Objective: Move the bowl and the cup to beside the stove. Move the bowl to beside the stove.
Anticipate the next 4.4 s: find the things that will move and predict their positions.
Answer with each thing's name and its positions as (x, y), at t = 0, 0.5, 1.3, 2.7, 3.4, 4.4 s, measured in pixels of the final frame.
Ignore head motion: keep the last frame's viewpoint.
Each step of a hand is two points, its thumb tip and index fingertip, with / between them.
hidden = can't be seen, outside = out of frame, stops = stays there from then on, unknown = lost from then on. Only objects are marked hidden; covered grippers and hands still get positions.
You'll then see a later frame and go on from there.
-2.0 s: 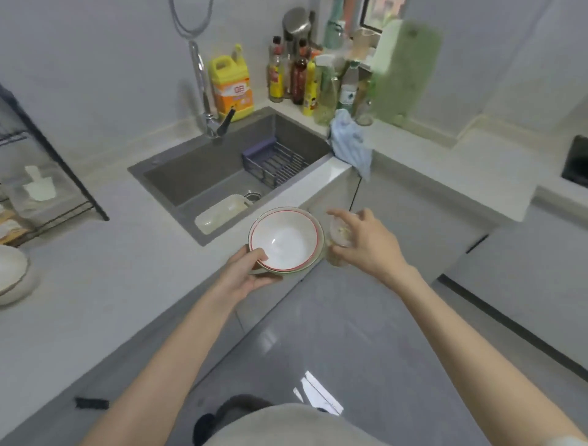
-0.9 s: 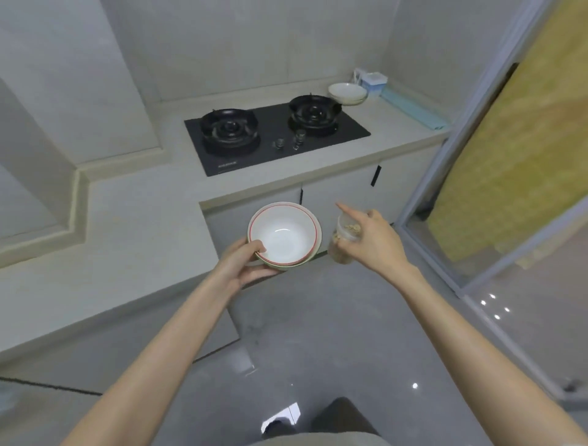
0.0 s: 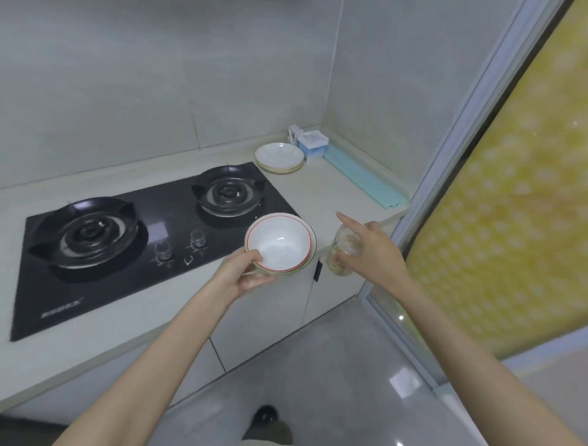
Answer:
red-rimmed white bowl stack: (280, 244) (309, 187) (291, 176) (302, 160) hidden hidden
clear plastic cup with food: (345, 250) (350, 190) (322, 164) (323, 143) hidden hidden
left hand: (264, 263)/(266, 251) (299, 197)/(299, 191) (288, 187)/(282, 185) (284, 172)/(281, 175) outside/(262, 445) unknown
right hand: (335, 250)/(339, 208) (344, 187)/(347, 162) (321, 169)/(313, 153) (298, 155)/(285, 144) (261, 355)/(234, 370) unknown

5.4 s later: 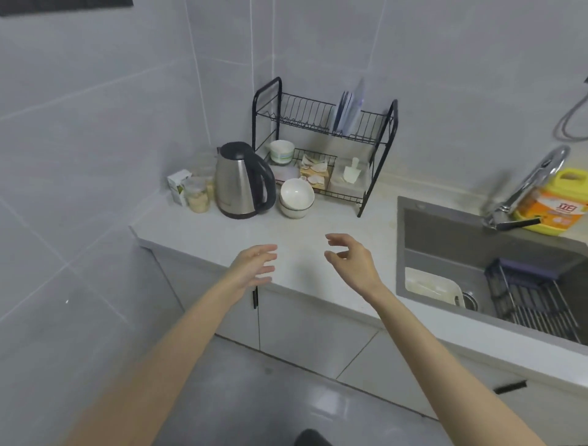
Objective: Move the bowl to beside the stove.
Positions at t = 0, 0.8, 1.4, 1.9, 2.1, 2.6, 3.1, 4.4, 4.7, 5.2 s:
cream bowl stack with dark rim: (297, 198) (297, 195) (301, 203) (320, 215) (338, 237) (476, 378) hidden hidden hidden hidden
left hand: (271, 254)/(277, 246) (283, 195)/(279, 200) (287, 200)/(287, 204) (302, 207)/(303, 214) (317, 227)/(320, 233) (449, 350)/(445, 354) unknown
right hand: (329, 252)/(326, 236) (312, 191)/(308, 191) (315, 195)/(309, 202) (337, 212)/(332, 218) (358, 235)/(350, 241) (520, 402)/(496, 394) unknown

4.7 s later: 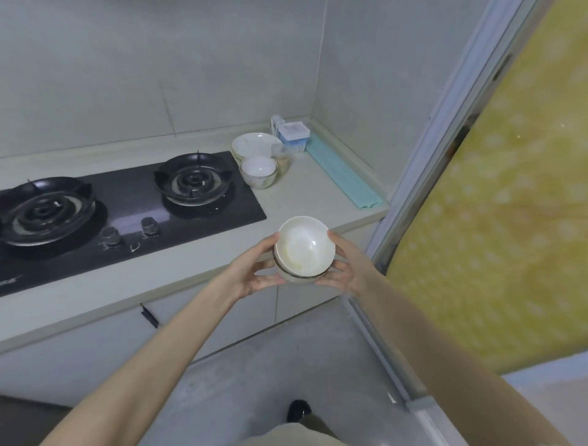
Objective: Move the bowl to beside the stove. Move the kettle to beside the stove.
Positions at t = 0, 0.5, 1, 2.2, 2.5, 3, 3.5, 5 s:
cream bowl stack with dark rim: (304, 248) (323, 187) (317, 160) (305, 153) stops
left hand: (283, 235)/(285, 242) (312, 170)/(312, 182) (306, 145)/(308, 153) (299, 149)/(301, 149) (298, 148)/(297, 151) (249, 188)/(243, 188) outside unknown
right hand: (321, 235)/(323, 247) (341, 177)/(339, 186) (328, 150)/(328, 158) (316, 147)/(314, 151) (317, 161)/(314, 165) (267, 178)/(261, 183) (134, 405)/(119, 423) unknown

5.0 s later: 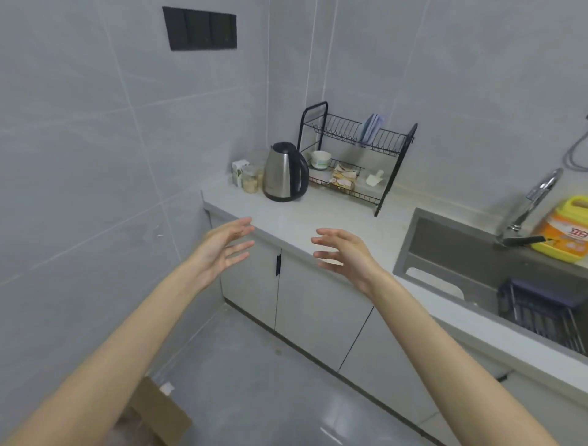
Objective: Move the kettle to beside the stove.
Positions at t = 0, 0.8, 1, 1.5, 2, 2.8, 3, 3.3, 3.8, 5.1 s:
steel kettle with black handle: (284, 173) (284, 173) (283, 170) (287, 171) (301, 171) (464, 325) outside hidden hidden hidden
left hand: (246, 228)/(253, 219) (263, 158)/(264, 158) (263, 160)/(263, 160) (264, 164)/(263, 163) (278, 158)/(283, 159) (447, 289)/(469, 288) outside unknown
right hand: (321, 240)/(316, 233) (308, 152)/(308, 153) (298, 154)/(296, 159) (297, 142)/(298, 152) (316, 139)/(311, 153) (559, 351)/(506, 360) outside unknown

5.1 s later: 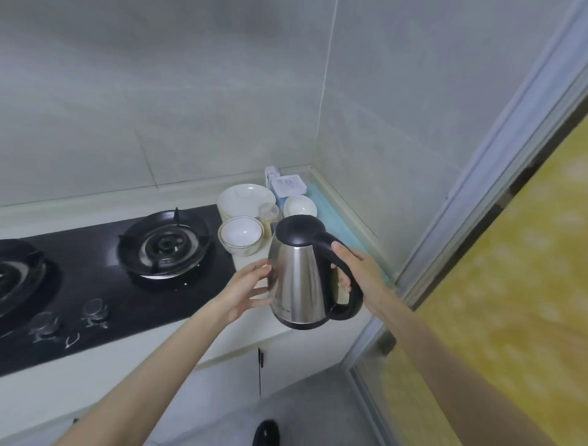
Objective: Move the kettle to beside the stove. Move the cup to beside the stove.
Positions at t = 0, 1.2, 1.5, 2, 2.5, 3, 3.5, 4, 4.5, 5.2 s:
steel kettle with black handle: (305, 272) (291, 239) stops
left hand: (271, 268)/(274, 261) (272, 232)/(267, 229) (269, 246)/(262, 233) outside unknown
right hand: (331, 246)/(331, 264) (319, 220)/(322, 226) (323, 229)/(320, 217) (203, 382)/(184, 375) unknown

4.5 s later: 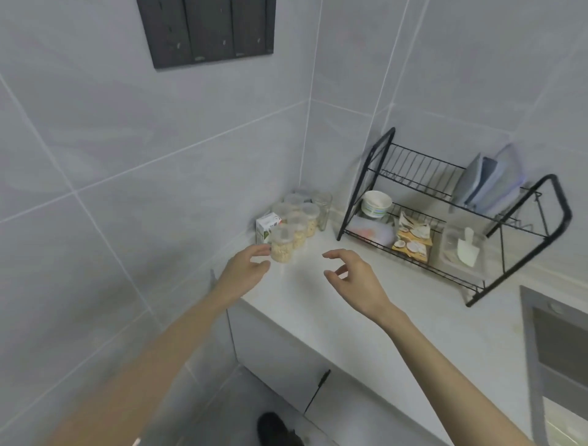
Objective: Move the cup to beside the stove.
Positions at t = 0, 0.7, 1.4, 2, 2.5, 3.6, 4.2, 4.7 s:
clear plastic cup with food: (282, 245) (284, 242) (287, 247) (350, 282) outside hidden hidden hidden
clear plastic cup with food: (297, 230) (295, 229) (318, 246) (398, 311) outside hidden hidden hidden
left hand: (267, 260)/(271, 244) (284, 241)/(286, 220) (291, 253)/(290, 231) (350, 297)/(360, 261) outside unknown
right hand: (327, 271)/(323, 256) (298, 232)/(294, 210) (314, 250)/(323, 229) (387, 314)/(417, 286) outside unknown

